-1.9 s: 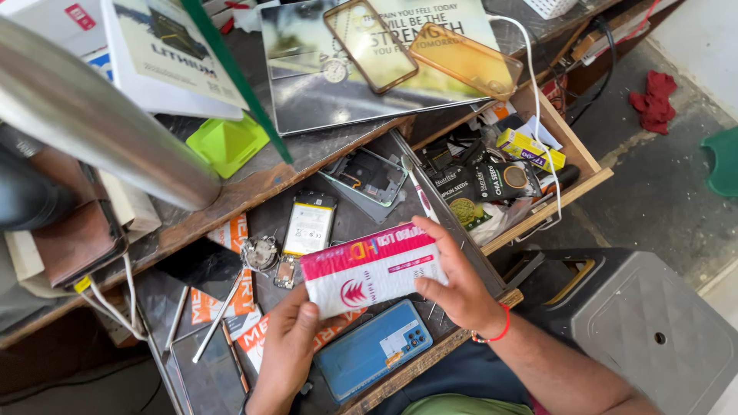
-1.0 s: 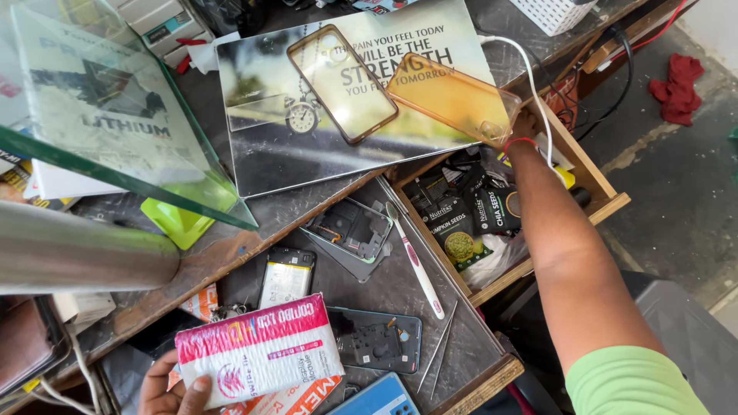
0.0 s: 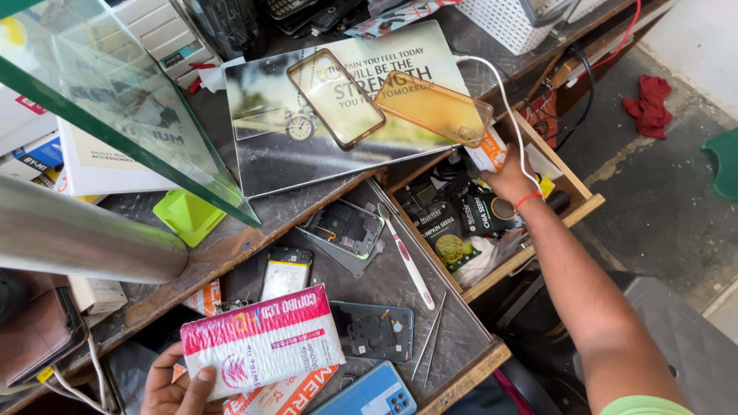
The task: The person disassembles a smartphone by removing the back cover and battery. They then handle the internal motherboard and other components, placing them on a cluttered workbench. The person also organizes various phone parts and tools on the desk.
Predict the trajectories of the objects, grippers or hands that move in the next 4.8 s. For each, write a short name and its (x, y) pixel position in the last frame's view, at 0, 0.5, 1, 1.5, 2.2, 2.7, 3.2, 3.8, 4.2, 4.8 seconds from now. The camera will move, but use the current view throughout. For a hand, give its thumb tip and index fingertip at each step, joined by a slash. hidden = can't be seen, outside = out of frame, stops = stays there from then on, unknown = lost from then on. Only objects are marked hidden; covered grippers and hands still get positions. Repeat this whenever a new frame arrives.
pink and white Combo LCD sleeve: (263, 344) (305, 358) (283, 413) (272, 408) stops
white Mercury Mobile LCD sleeve with orange band: (487, 150) (474, 212) (389, 353) (333, 401) outside outside (381, 409) outside outside outside
left hand: (206, 369)/(188, 346) (263, 363)/(243, 331) (299, 409)/(291, 394) (326, 410)/(323, 388) outside outside outside outside outside outside
right hand: (483, 175)/(503, 153) (484, 251)/(497, 201) (440, 332)/(402, 286) (405, 344)/(375, 304) outside/(354, 366) (412, 402)/(368, 341) (417, 400)/(380, 334) (420, 412)/(377, 361) outside/(379, 362) outside/(372, 366)

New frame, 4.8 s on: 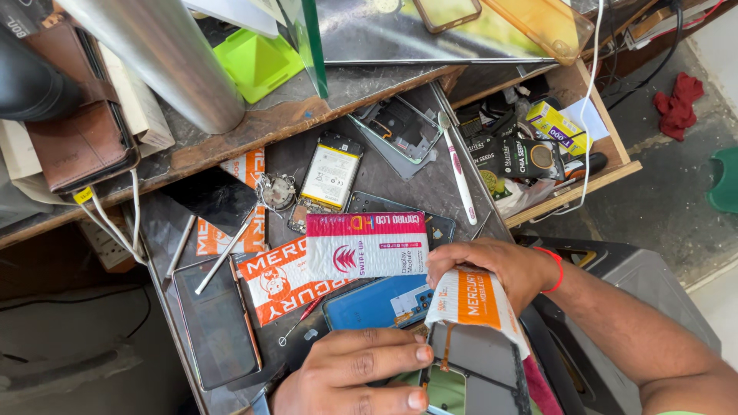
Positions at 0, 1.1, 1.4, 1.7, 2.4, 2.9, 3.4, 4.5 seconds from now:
white Mercury Mobile LCD sleeve with orange band: (475, 300) (490, 307) (495, 311) (498, 312) (519, 253) (421, 234) (414, 220) (472, 218)
phone frame with circuit board and flex cable: (475, 371) (451, 381) (449, 388) (439, 390) (394, 363) (373, 284) (367, 263) (380, 245)
left hand: (404, 408)/(415, 397) outside/(362, 408) (343, 412)/(349, 402) (320, 406)/(312, 402) (308, 358)/(325, 355) (338, 286)/(361, 272) (329, 277)/(347, 256) (329, 272)/(342, 251)
right hand: (488, 344)/(429, 255) (562, 344)/(441, 247) (566, 347)/(444, 250) (568, 348)/(445, 250) (565, 308)/(503, 188) (473, 263)/(385, 188) (465, 240)/(388, 192) (511, 245)/(457, 178)

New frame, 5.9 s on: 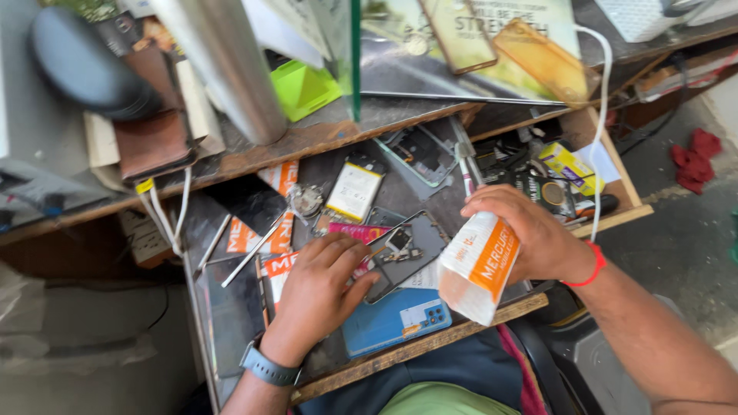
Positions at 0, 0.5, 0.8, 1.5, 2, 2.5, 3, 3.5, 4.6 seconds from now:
white Mercury Mobile LCD sleeve with orange band: (482, 263) (434, 237) (432, 240) (469, 223) (512, 234) (514, 242) (506, 242) (491, 240) (467, 260)
phone frame with circuit board and flex cable: (399, 255) (385, 268) (381, 268) (391, 260) (394, 256) (390, 259) (381, 254) (402, 265) (398, 282)
left hand: (372, 275)/(366, 248) (345, 261)/(348, 244) (345, 264)/(348, 243) (348, 262)/(349, 247) (379, 294)/(355, 245) (369, 301)/(361, 237) (355, 299)/(341, 229) (366, 314)/(356, 237) (371, 323)/(377, 255)
right hand: (474, 282)/(473, 206) (487, 261)/(416, 186) (486, 265)/(412, 188) (509, 261)/(473, 165) (519, 278)/(515, 190) (513, 282)/(517, 204) (508, 285)/(507, 204) (487, 290)/(482, 208) (475, 309)/(468, 222)

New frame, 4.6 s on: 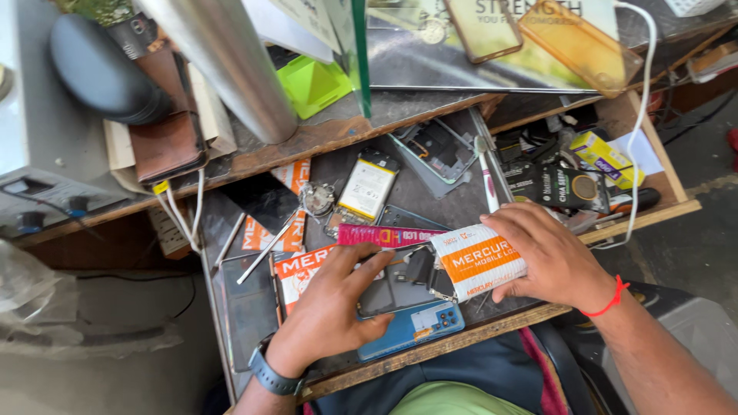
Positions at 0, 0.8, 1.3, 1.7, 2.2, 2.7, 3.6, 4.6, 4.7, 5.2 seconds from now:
pink and white Combo LCD sleeve: (394, 240) (394, 240) (394, 240) (394, 240) (394, 240) (394, 240) (410, 262) (407, 318) (400, 316) (402, 312)
white Mercury Mobile LCD sleeve with orange band: (482, 258) (458, 276) (436, 287) (425, 272) (590, 178) (610, 115) (589, 120) stops
phone frame with circuit board and flex cable: (413, 278) (414, 294) hidden hidden hidden hidden hidden hidden hidden hidden
left hand: (385, 318)/(390, 250) (404, 329)/(373, 286) (424, 361)/(401, 275) (366, 278)/(352, 238) (353, 266)/(344, 229) (344, 251)/(336, 223) (377, 292)/(364, 232) (419, 362)/(400, 270) (417, 363)/(394, 271) (416, 367)/(381, 259)
right hand: (495, 305)/(488, 215) (462, 298)/(458, 228) (436, 304)/(441, 236) (471, 280)/(467, 232) (614, 199)/(610, 192) (617, 132)/(636, 107) (445, 286)/(440, 226) (425, 322)/(414, 241) (422, 325)/(407, 243) (422, 320)/(407, 246)

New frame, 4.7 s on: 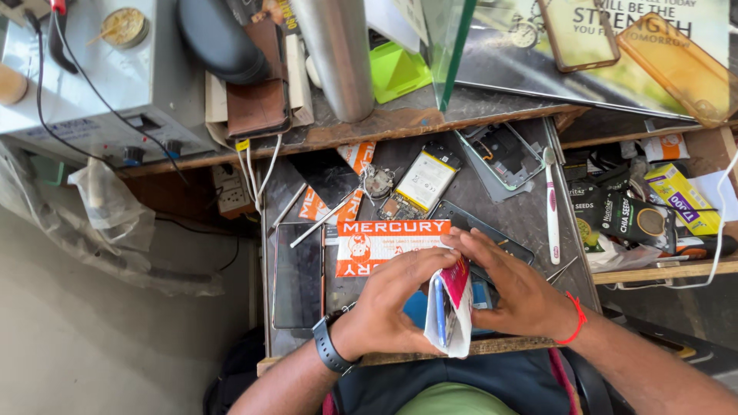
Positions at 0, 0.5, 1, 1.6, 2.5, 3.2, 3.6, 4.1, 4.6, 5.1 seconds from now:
pink and white Combo LCD sleeve: (451, 302) (456, 299) (641, 197) (655, 176) (676, 146) stops
orange-bordered Mercury sleeve: (392, 246) (392, 246) (392, 246) (392, 246) (457, 213) (532, 364) hidden (645, 281) (644, 255) (663, 241)
dark phone back cover: (480, 232) (480, 232) (480, 232) (480, 232) (480, 232) (472, 238) (480, 234) (482, 243) (486, 249) (496, 236)
left hand: (456, 352)/(451, 259) (456, 355)/(442, 244) (430, 292)/(407, 224) (401, 259)/(389, 222) (405, 281)/(408, 209) (436, 278)/(415, 230) (440, 286)/(421, 235) (436, 270)/(414, 226) (442, 286)/(414, 221) (443, 285)/(418, 217)
right hand: (461, 320)/(465, 236) (463, 315)/(465, 238) (625, 219)/(665, 190) (685, 150)/(724, 135) (644, 182)/(660, 168) (483, 268)/(491, 207) (482, 269)/(485, 193) (482, 270)/(491, 190) (483, 258)/(487, 193) (495, 234)/(486, 214)

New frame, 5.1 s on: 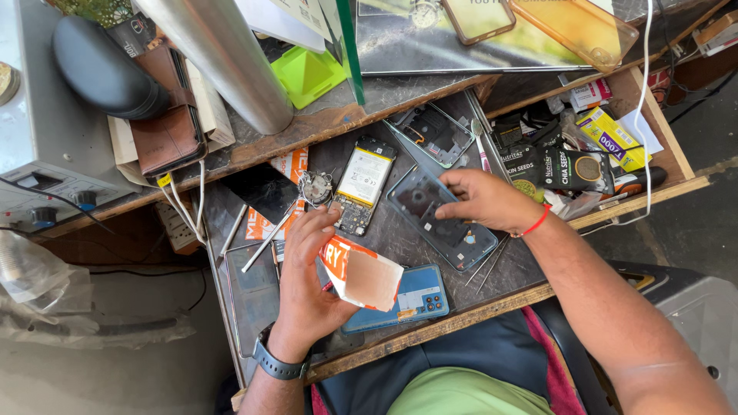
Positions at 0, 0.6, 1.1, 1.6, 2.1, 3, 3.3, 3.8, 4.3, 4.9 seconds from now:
orange-bordered Mercury sleeve: (360, 273) (373, 273) (370, 258) (364, 235) (370, 243) (383, 247) (391, 251) (394, 249) (385, 240) (405, 251)
dark phone back cover: (442, 218) (455, 180) (470, 167) (464, 181) (458, 184) (456, 186) (455, 184) (441, 186) hidden hidden
left hand: (384, 283)/(333, 227) (368, 271)/(358, 241) (360, 271)/(353, 220) (365, 263)/(339, 203) (377, 273)/(354, 206) (394, 281)/(365, 206) (401, 287)/(370, 211) (407, 288)/(367, 210) (398, 278)/(356, 209) (392, 280)/(364, 216)
right hand: (438, 217)/(427, 199) (463, 179)/(458, 145) (473, 182)/(490, 127) (470, 192)/(487, 136) (460, 199)/(476, 138) (459, 193)/(508, 125) (456, 193)/(511, 122) (445, 201)/(485, 136) (435, 221)/(413, 214) (438, 219)/(432, 185)

